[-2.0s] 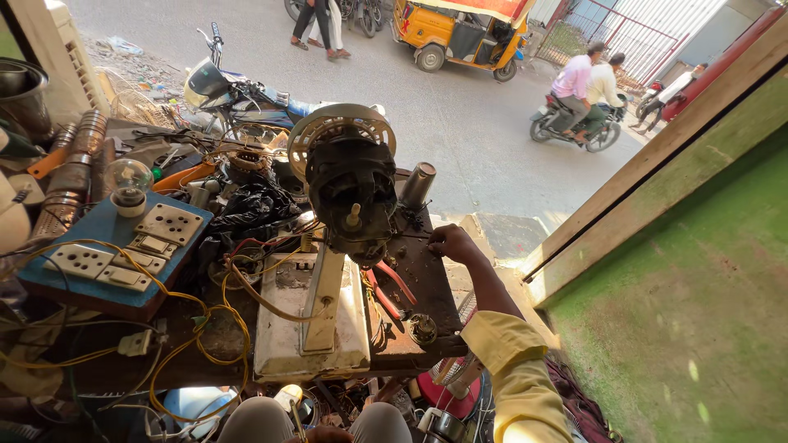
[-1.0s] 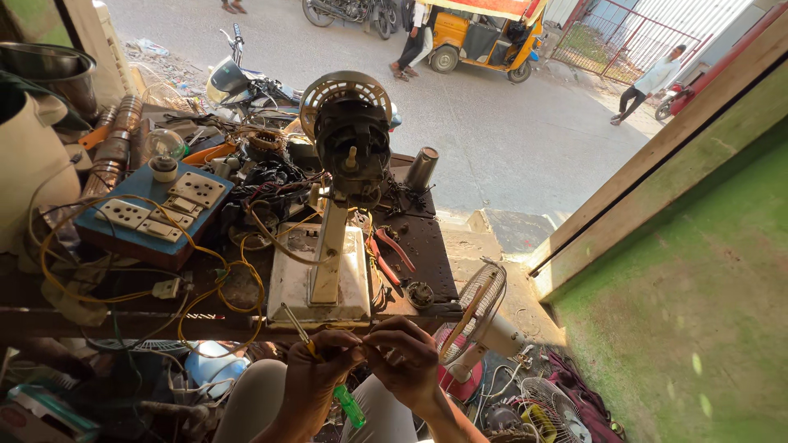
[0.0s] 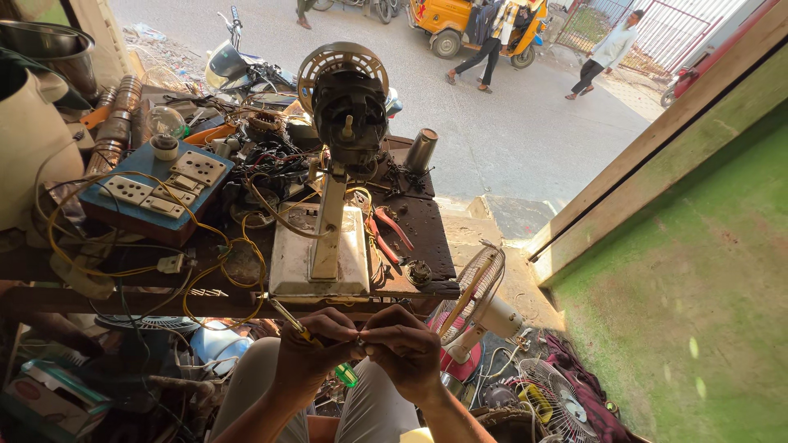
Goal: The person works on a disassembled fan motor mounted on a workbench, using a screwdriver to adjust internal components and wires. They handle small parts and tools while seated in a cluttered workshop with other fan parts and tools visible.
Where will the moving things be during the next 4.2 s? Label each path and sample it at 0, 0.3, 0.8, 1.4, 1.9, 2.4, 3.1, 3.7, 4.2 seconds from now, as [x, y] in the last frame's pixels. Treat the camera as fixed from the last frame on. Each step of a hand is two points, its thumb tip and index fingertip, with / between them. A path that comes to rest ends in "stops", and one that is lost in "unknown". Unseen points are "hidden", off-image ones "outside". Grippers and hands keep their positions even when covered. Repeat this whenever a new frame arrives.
green-handled screwdriver with yellow shaft: [310, 340] [316, 336] [317, 284] [324, 213] [324, 206] [323, 207] [321, 201] [301, 201] [308, 201]
small metal screw: [359, 340] [359, 319] [365, 252] [361, 179] hidden hidden hidden hidden hidden
left hand: [359, 354]/[351, 339] [354, 331]/[351, 321] [359, 267]/[361, 254] [356, 194]/[358, 173] [359, 188]/[356, 174] [359, 192]/[357, 175] [356, 189]/[356, 176] [337, 180]/[345, 178] [344, 182]/[348, 172]
right hand: [367, 346]/[363, 336] [362, 331]/[363, 317] [365, 261]/[369, 252] [367, 192]/[369, 186] [370, 188]/[378, 181] [366, 190]/[375, 182] [362, 188]/[371, 181] [345, 189]/[348, 187] [351, 188]/[358, 184]

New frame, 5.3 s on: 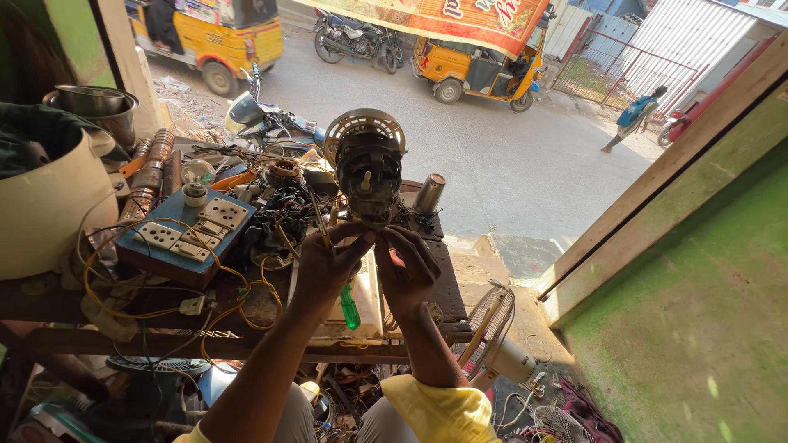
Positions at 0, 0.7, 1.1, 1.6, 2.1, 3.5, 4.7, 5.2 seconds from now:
green-handled screwdriver with yellow shaft: [334, 261] [332, 252] [358, 311] [375, 300] [376, 298] [358, 295] [424, 297] [359, 320]
left hand: [371, 239]/[375, 230] [371, 240]/[373, 236] [365, 240]/[372, 228] [362, 235]/[371, 228] [359, 235]/[368, 229] [344, 222]/[368, 223] [310, 242]/[372, 239] [310, 255]/[375, 254]
right hand: [378, 236]/[386, 228] [338, 304]/[350, 283] [352, 336]/[364, 321] [373, 332]/[381, 312] [371, 324]/[381, 307] [371, 313]/[353, 312] [370, 319]/[375, 305] [355, 337]/[350, 324]

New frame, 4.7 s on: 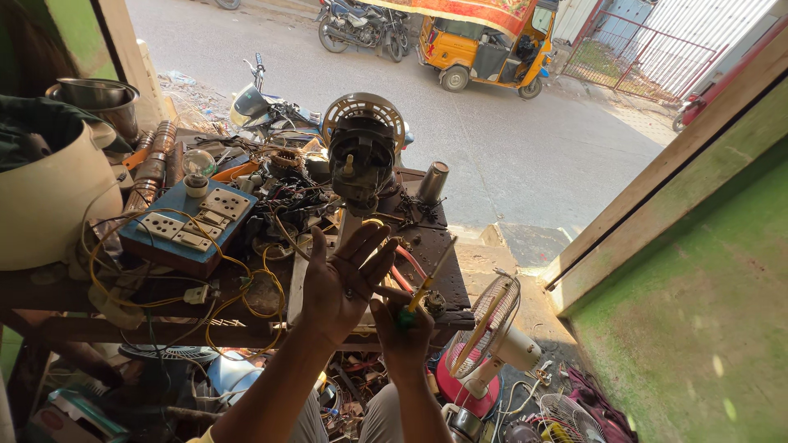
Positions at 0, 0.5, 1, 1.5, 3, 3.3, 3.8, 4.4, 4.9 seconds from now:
green-handled screwdriver with yellow shaft: [426, 284] [362, 306] [369, 326] [400, 298] [412, 220] [400, 217] [416, 220] [423, 220] [440, 211]
left hand: [311, 229]/[373, 226] [311, 242]/[376, 241] [326, 240]/[401, 252] [356, 243]/[363, 229] [346, 223]/[349, 206] [334, 219]/[336, 203] [354, 222]/[363, 208] [364, 224]/[374, 207] [366, 220]/[373, 202]
right hand: [372, 306]/[377, 292] [357, 323]/[352, 310] [352, 331]/[354, 317] [367, 293]/[371, 286] [357, 231]/[362, 220] [350, 233]/[355, 221] [368, 234]/[374, 221] [379, 230]/[383, 218] [380, 225]/[382, 219]

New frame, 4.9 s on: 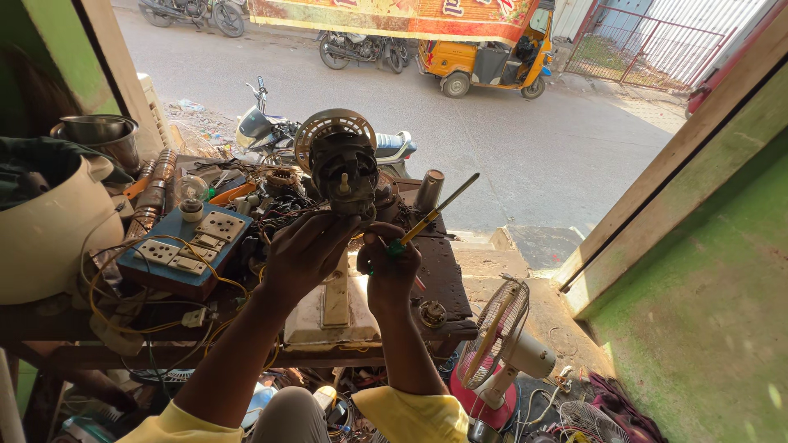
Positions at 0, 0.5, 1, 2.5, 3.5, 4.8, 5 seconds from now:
green-handled screwdriver with yellow shaft: [427, 219] [438, 223] [446, 235] [423, 227] [423, 228] [381, 292] [375, 297]
right hand: [367, 237]/[369, 230] [367, 235]/[373, 228] [366, 238]/[380, 234] [364, 233]/[360, 225] [370, 237]/[364, 229] [373, 320]/[385, 310] [374, 325]/[385, 309]

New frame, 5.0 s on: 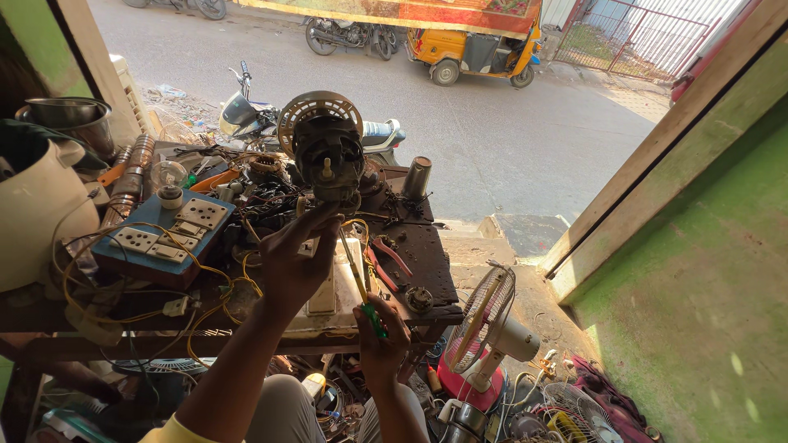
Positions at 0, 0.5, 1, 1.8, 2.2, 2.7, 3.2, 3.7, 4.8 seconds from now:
green-handled screwdriver with yellow shaft: [361, 285] [362, 281] [354, 281] [352, 280] [357, 276] [357, 281] [355, 277] stops
left hand: [337, 224]/[332, 201] [295, 212]/[307, 203] [303, 191]/[332, 190] [304, 188]/[339, 188] [306, 185]/[341, 190] [311, 184]/[343, 189] [309, 184]/[342, 189] [312, 187]/[341, 195] [352, 211]/[363, 195]
right hand: [360, 313]/[371, 298] [359, 310]/[370, 296] [351, 308]/[362, 295] [346, 311]/[354, 298] [353, 303]/[359, 290] [362, 304]/[358, 295] [358, 297]/[354, 290] [353, 301]/[347, 298] [350, 298]/[357, 281]

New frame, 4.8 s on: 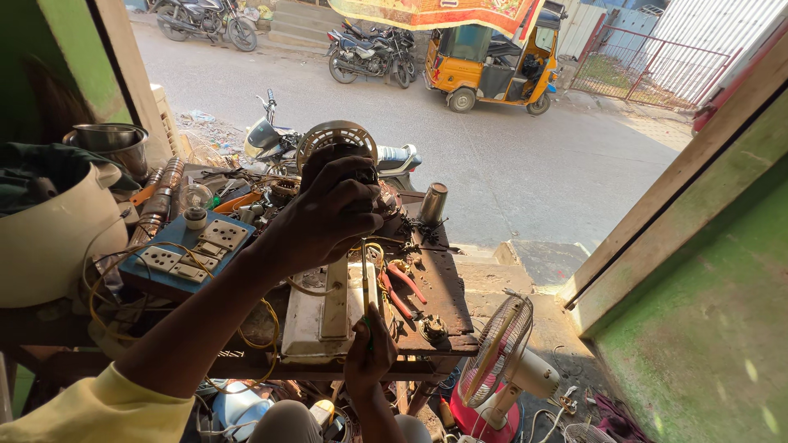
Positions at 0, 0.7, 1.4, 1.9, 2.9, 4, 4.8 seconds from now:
left hand: [369, 237]/[380, 221] [370, 240]/[369, 227] [365, 238]/[367, 223] stops
right hand: [365, 323]/[372, 305] [358, 322]/[341, 326] [374, 315]/[355, 322] [370, 319]/[349, 325] [364, 315]/[348, 317] [364, 332]/[358, 310] [373, 319]/[354, 309]

